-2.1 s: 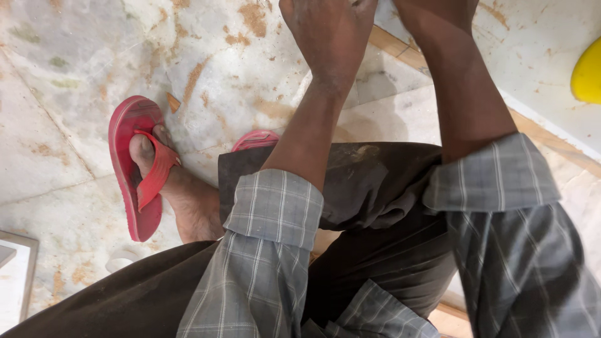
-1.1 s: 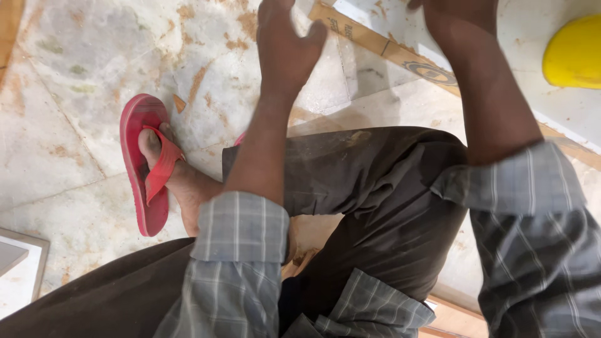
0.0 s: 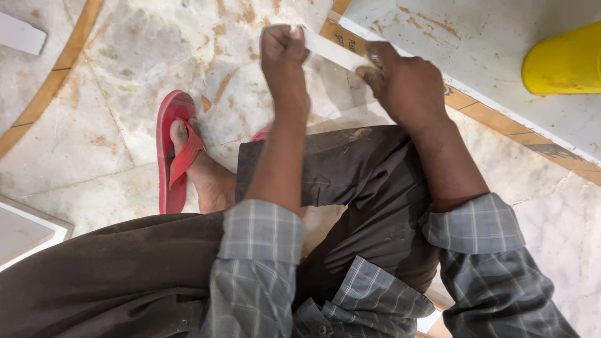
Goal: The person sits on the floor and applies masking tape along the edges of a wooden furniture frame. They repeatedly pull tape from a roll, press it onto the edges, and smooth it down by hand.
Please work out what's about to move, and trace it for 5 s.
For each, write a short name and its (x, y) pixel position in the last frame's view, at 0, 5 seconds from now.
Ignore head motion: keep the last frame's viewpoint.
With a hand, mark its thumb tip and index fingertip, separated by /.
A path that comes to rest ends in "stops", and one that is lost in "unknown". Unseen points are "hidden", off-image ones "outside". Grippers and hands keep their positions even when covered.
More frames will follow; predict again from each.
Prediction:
left hand: (305, 28)/(302, 32) outside

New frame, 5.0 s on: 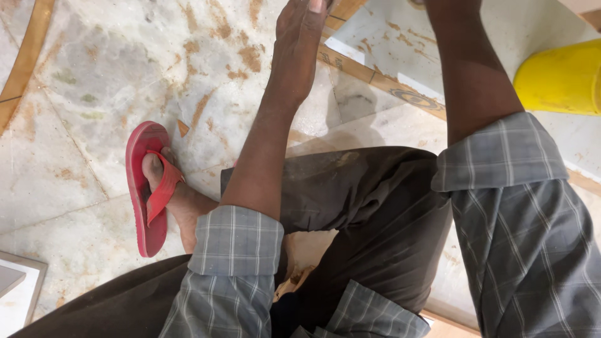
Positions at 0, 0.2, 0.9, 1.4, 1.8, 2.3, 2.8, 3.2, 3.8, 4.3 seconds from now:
roll of masking tape: hidden hidden (411, 78) (404, 79) (388, 78) (366, 75) (371, 72) (401, 41) (399, 29) (401, 21)
left hand: (315, 12)/outside outside (316, 48)/(298, 31) (321, 34)/(300, 35) (296, 62)/(297, 69) (351, 83)/(346, 59) (325, 48)/(320, 49) (284, 6)/(280, 1) outside outside

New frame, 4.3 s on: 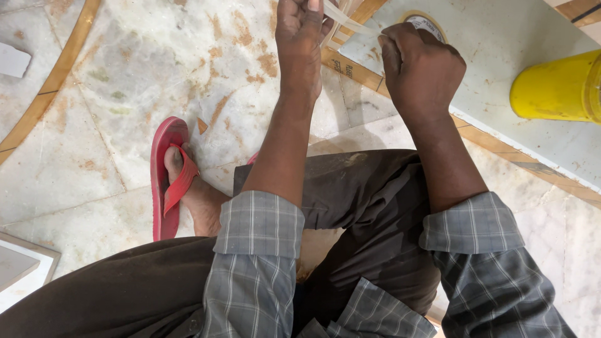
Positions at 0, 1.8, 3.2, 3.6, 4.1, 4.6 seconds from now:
roll of masking tape: (421, 32) hidden (424, 44) outside (386, 77) (431, 54)
left hand: outside (367, 15)/(351, 5) (353, 18)/outside (337, 45)/outside (371, 75)/(366, 52) (354, 27)/(351, 29)
right hand: (388, 40)/(392, 39) (389, 9)/(393, 1) (408, 36)/(432, 12) (367, 22)/outside (365, 109)/(374, 46) (388, 63)/(406, 28)

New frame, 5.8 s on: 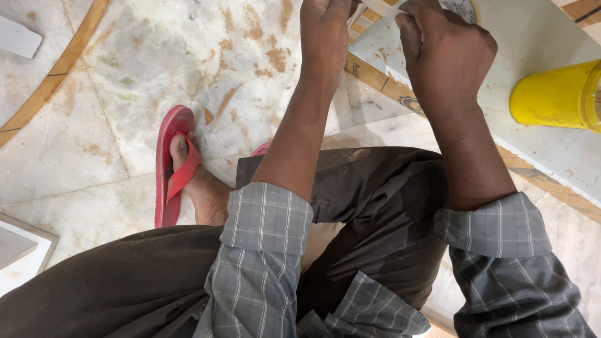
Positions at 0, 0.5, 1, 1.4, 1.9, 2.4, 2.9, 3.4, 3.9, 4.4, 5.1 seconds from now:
roll of masking tape: (454, 11) hidden hidden hidden (431, 6) (436, 11) (442, 16) (447, 22) (446, 60) (424, 62) (422, 61)
left hand: outside outside/(367, 1) (365, 6)/(360, 1) (395, 18)/outside (399, 8)/outside (393, 22)/outside (388, 26)/outside (381, 15)/(374, 21) outside outside outside
right hand: (406, 23)/(415, 17) (424, 1)/outside outside (433, 2)/outside outside (409, 7)/outside (410, 22)/outside (445, 18)/outside (440, 56)/(462, 32) (411, 67)/(429, 44) (408, 62)/(433, 36)

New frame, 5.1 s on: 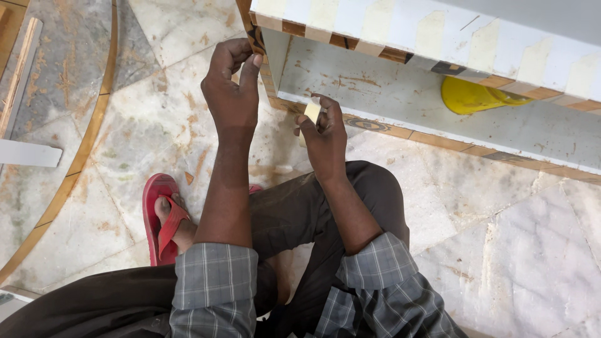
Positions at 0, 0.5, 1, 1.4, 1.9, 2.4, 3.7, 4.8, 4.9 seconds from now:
roll of masking tape: (313, 115) (313, 123) (299, 134) (291, 113) (291, 68) (295, 62) hidden (301, 76) (302, 70)
left hand: (259, 57)/(251, 45) (262, 74)/(246, 46) (290, 119)/(285, 104) (284, 108)/(281, 101) (239, 72)/(244, 68) (236, 69)/(240, 57) (240, 71)/(245, 73) (275, 87)/(244, 64) (272, 96)/(239, 61)
right hand: (302, 119)/(313, 98) (306, 122)/(313, 102) (293, 141)/(291, 108) (282, 131)/(282, 81) (270, 94)/(267, 69) (272, 89)/(270, 60) (301, 59)/(313, 55) (303, 63)/(304, 57) (294, 67)/(295, 57)

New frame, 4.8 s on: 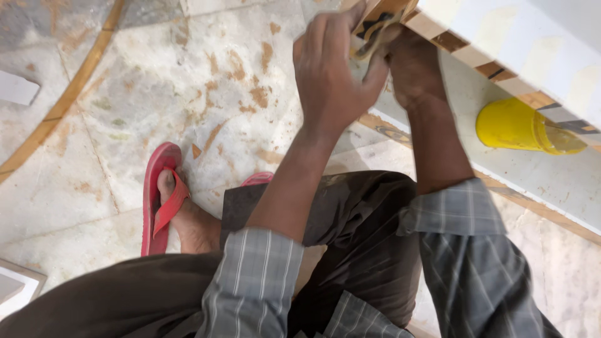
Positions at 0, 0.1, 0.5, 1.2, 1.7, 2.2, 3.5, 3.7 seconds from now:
roll of masking tape: (377, 42) (381, 36) (383, 35) (404, 129) (441, 70) (444, 45) (449, 43) hidden
left hand: (378, 53)/(358, 10) (373, 65)/(360, 5) (364, 32)/outside (405, 113)/(396, 106) (381, 40)/(373, 32) outside/(364, 13) outside outside
right hand: (389, 27)/(388, 20) (376, 28)/(377, 16) outside (390, 146)/(424, 77) (418, 73)/(448, 40) (430, 55)/(451, 44) (435, 7)/(451, 2) (438, 4)/outside

